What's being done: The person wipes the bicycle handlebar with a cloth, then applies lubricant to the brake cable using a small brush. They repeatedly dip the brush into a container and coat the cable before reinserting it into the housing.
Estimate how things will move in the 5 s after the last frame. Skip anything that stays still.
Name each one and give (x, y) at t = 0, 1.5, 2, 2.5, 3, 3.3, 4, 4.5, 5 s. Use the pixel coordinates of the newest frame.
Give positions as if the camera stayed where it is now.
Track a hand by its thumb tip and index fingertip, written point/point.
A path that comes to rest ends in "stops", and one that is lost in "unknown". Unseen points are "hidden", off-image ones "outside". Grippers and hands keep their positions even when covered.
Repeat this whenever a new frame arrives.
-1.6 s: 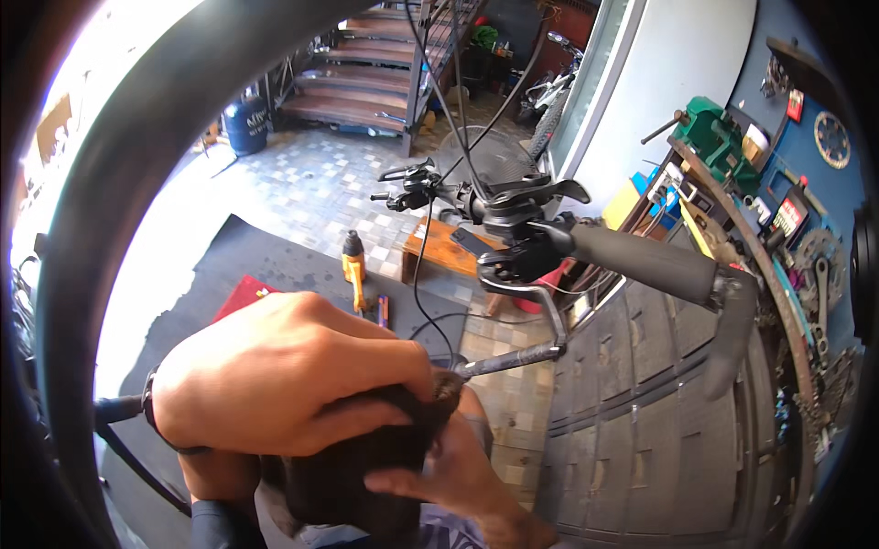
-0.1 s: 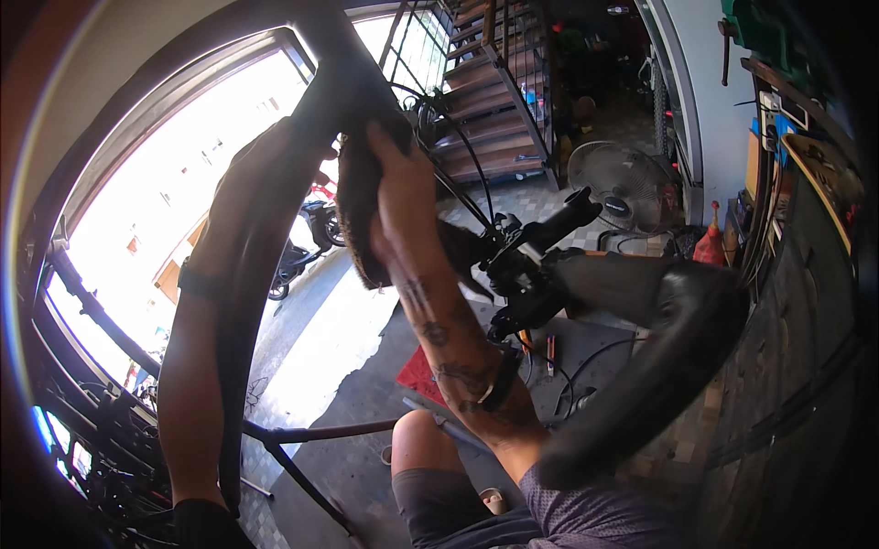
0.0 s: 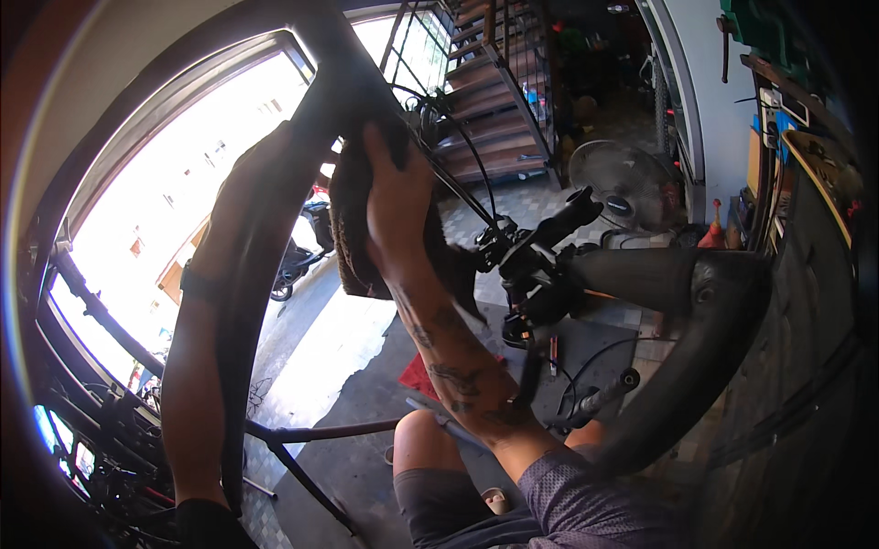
brown cloth: (353, 226) (471, 220) (395, 218) (409, 190) (418, 242) (388, 224) (387, 229) (412, 240) (415, 200)
left hand: (271, 134)/(305, 145) (297, 121)/(329, 117) (298, 121)/(328, 111) (305, 122)/(334, 108) (278, 124)/(323, 105) (239, 113)/(318, 95) (257, 126)/(321, 100) (281, 122)/(328, 102) (303, 127)/(336, 116)
right hand: (370, 134)/(372, 124) (384, 123)/(395, 108) (388, 137)/(410, 115) (423, 92)/(433, 91) (381, 141)/(380, 144) (392, 131)/(410, 118) (388, 121)/(397, 112) (419, 122)/(441, 111) (421, 98)/(416, 99)

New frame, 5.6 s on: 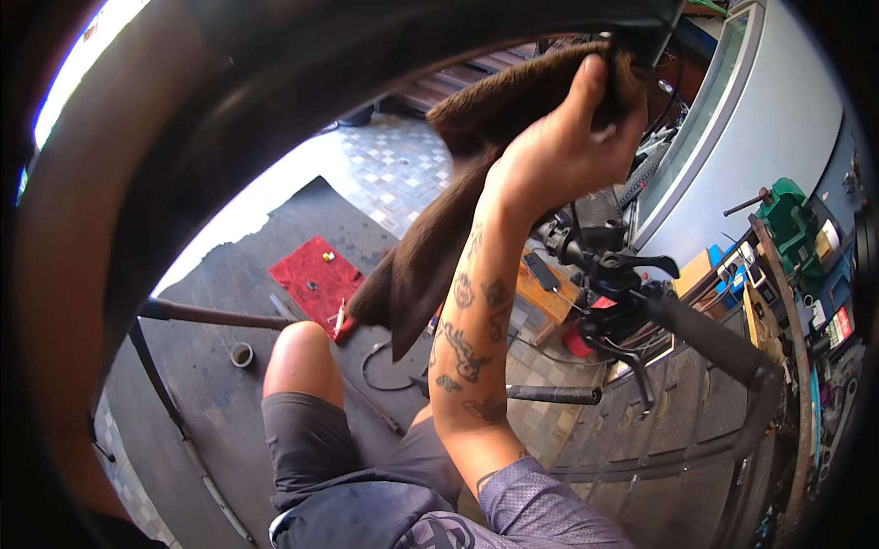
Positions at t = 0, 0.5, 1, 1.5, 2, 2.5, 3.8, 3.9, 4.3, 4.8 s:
brown cloth: (460, 178) (262, 203) (469, 222) (492, 130) (382, 237) (367, 394) (471, 411) (458, 408) (462, 384) (436, 329)
black bicycle fork: (525, 394) (525, 394) (525, 394) (525, 394) (525, 394) (525, 394) (496, 395) (498, 408) (503, 422) (479, 435)
left hand: outside (609, 74)/(607, 36) (579, 95)/(586, 72) (616, 35)/(611, 17) outside (332, 374)/(350, 372) (475, 406)/(490, 398) (466, 407)/(485, 396) (469, 409)/(475, 392) (437, 308)/(441, 281)
right hand: (598, 66)/(602, 66) (369, 52)/(384, 35) (567, 48)/(611, 38) (589, 39)/(578, 28) (431, 158)/(413, 150) (396, 381)/(392, 351) (454, 405)/(463, 400) (447, 410)/(456, 401) (449, 412)/(470, 395) (425, 404)/(452, 384)

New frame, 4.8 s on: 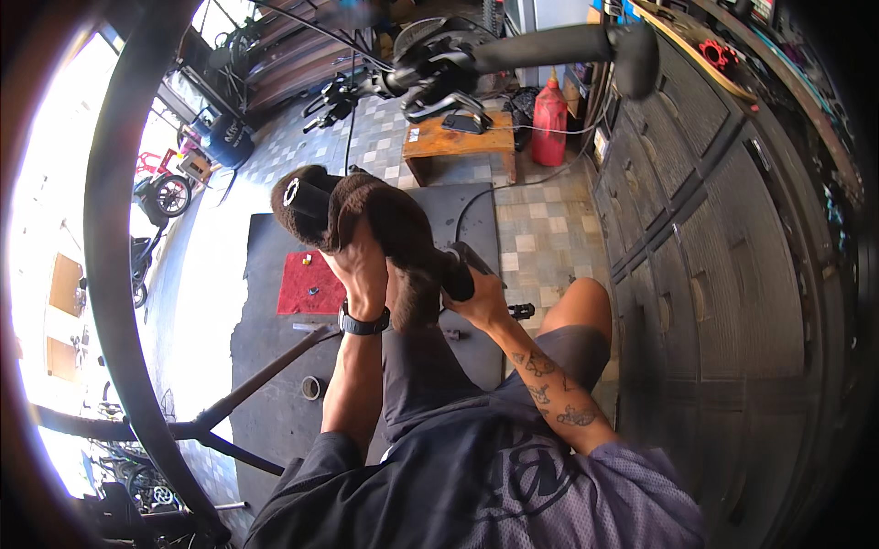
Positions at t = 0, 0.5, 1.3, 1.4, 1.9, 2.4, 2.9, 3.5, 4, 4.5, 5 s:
brown cloth: (378, 226) (337, 272) (421, 281) (425, 284) (416, 270) hidden hidden hidden hidden (433, 246) (439, 248)
black bicycle fork: (450, 272) (466, 258) (439, 251) (432, 249) (432, 248) (466, 252) (472, 252) (474, 268) (490, 273) (484, 279) (490, 282)
left hand: (362, 211)/(350, 190) (283, 305)/(277, 284) (443, 295)/(431, 254) (457, 290)/(436, 251) (434, 284)/(433, 242) unknown
right hand: (437, 293)/(443, 260) (455, 282)/(462, 265) (437, 291)/(442, 272) (432, 286)/(440, 265) (443, 294)/(442, 276) (446, 279)/(461, 250) (453, 275)/(464, 250) (452, 298)/(465, 262) (480, 295)/(483, 277) (475, 309)/(478, 275) (477, 306)/(482, 272)

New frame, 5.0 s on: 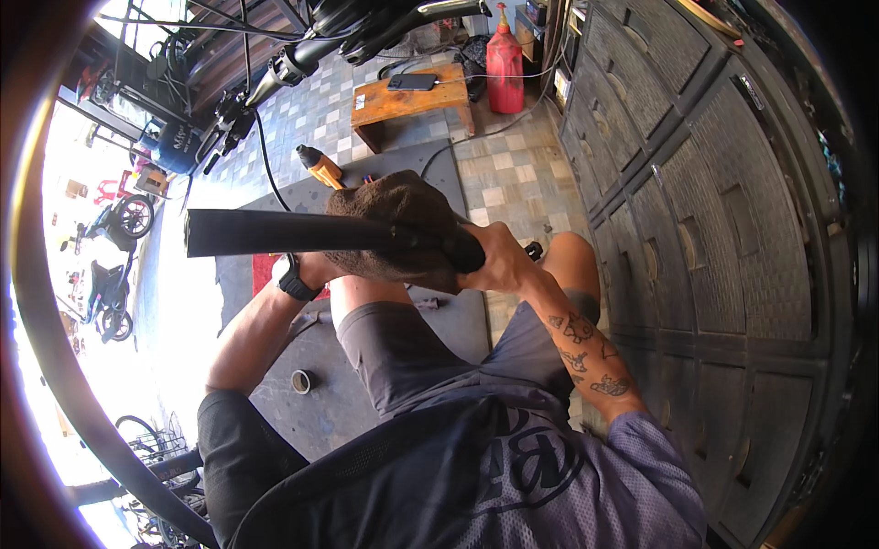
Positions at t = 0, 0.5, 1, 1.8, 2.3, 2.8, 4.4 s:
brown cloth: (394, 222) (385, 231) (387, 261) (388, 268) (407, 282) (295, 300) (321, 300)
black bicycle fork: (456, 250) (457, 243) (449, 227) (447, 226) (443, 224) (428, 232) (382, 221)
left hand: (401, 256)/(408, 200) (415, 256)/(425, 210) (433, 252)/(416, 222) (419, 256)/(413, 233) (412, 288)/(401, 263) (351, 312)/(337, 297) (320, 321)/(301, 311)
right hand: (446, 278)/(446, 240) (444, 276)/(444, 234) (426, 256)/(443, 225) (435, 243)/(445, 214) (430, 250)/(440, 219) (431, 254)/(443, 244) (392, 237)/(400, 215)

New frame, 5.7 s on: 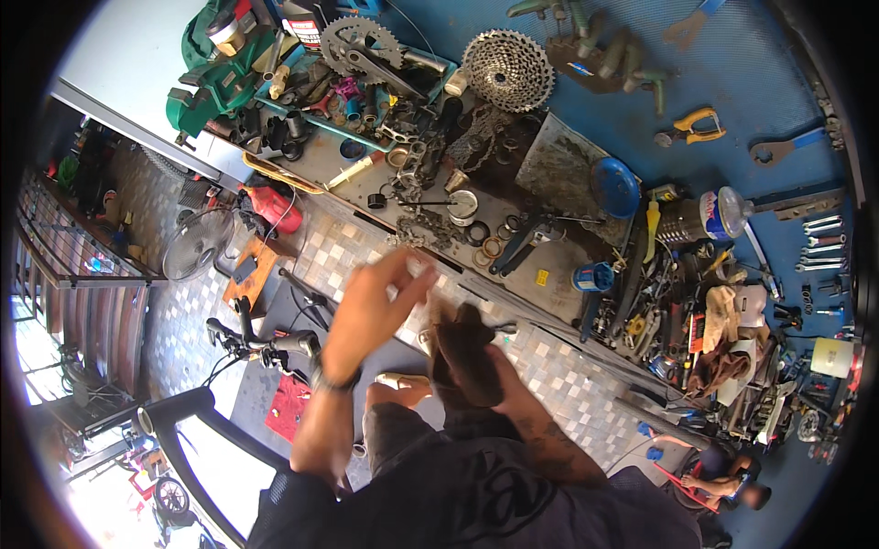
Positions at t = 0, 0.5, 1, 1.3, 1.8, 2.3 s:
brown cloth: (464, 354) (647, 175) (571, 166) (571, 166) (571, 166) hidden
small round grease tin: (461, 206) (462, 203) (458, 291) (426, 351) (277, 362) (210, 367)
small thin black brush: (429, 203) (424, 191) (394, 266) (371, 328) (198, 437) (206, 431)
left hand: (438, 293)/(426, 264) (479, 215)/(445, 191) (474, 301)/(444, 274) (419, 355)/(403, 330) (248, 415)/(150, 421) (226, 400)/(204, 391)
right hand: (485, 345)/(456, 338) (702, 140)/(684, 127) (489, 314)/(494, 263) (436, 369)/(436, 327) (313, 375)/(292, 334) (256, 369)/(215, 343)

